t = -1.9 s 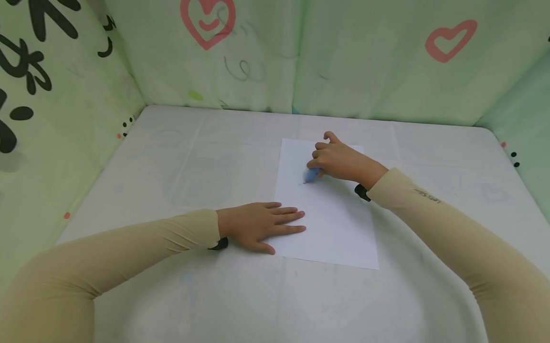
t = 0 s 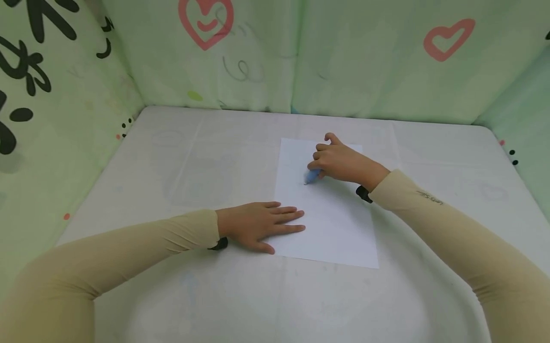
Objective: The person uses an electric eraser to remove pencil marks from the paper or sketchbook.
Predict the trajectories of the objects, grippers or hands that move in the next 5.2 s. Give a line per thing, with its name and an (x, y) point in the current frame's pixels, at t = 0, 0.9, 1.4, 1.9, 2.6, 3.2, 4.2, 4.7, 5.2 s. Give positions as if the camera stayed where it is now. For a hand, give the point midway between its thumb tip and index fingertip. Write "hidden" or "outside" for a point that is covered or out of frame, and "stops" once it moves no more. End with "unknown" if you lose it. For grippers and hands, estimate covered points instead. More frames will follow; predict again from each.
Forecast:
blue electric eraser: (315, 173) (307, 174) (306, 173) (307, 173) (309, 172) (313, 171) (316, 169) (362, 154) (425, 174)
right hand: (322, 176) (316, 177) (315, 177) (315, 176) (319, 174) (324, 174) (327, 173) (365, 159) (427, 177)

